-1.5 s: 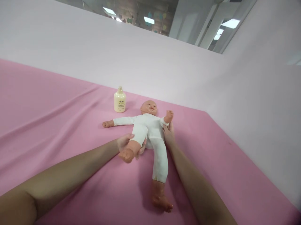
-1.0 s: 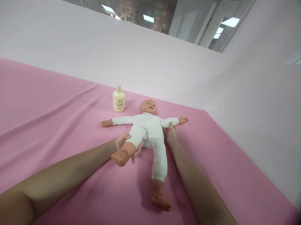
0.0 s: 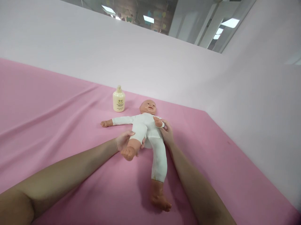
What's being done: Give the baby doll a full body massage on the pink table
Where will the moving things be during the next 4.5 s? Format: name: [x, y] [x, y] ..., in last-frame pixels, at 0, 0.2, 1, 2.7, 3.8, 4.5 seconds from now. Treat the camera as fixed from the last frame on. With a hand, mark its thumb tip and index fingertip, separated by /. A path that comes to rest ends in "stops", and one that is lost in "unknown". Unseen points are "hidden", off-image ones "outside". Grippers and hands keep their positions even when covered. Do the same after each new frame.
left hand: [133, 133]/[141, 142] [128, 151]/[138, 160] [135, 131]/[140, 144] unknown
right hand: [159, 126]/[159, 120] [162, 124]/[163, 119] [157, 126]/[158, 120] [159, 130]/[152, 125] [158, 128]/[153, 122] unknown

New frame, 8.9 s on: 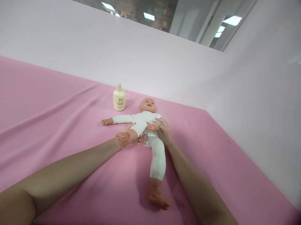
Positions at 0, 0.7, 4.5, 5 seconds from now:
right hand: [159, 128]/[152, 122] [159, 127]/[151, 122] [158, 126]/[153, 120] [167, 121]/[169, 116]

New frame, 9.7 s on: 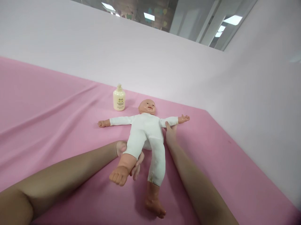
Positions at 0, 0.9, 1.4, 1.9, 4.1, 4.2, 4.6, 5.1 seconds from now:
left hand: [123, 151]/[133, 164] [138, 127]/[143, 140] [122, 156]/[136, 160] [129, 137]/[136, 153] [136, 128]/[139, 144] [137, 126]/[139, 142] [138, 124]/[140, 141] [132, 138]/[140, 156]
right hand: [166, 121]/[172, 116] [158, 127]/[156, 121] [163, 123]/[164, 119] unknown

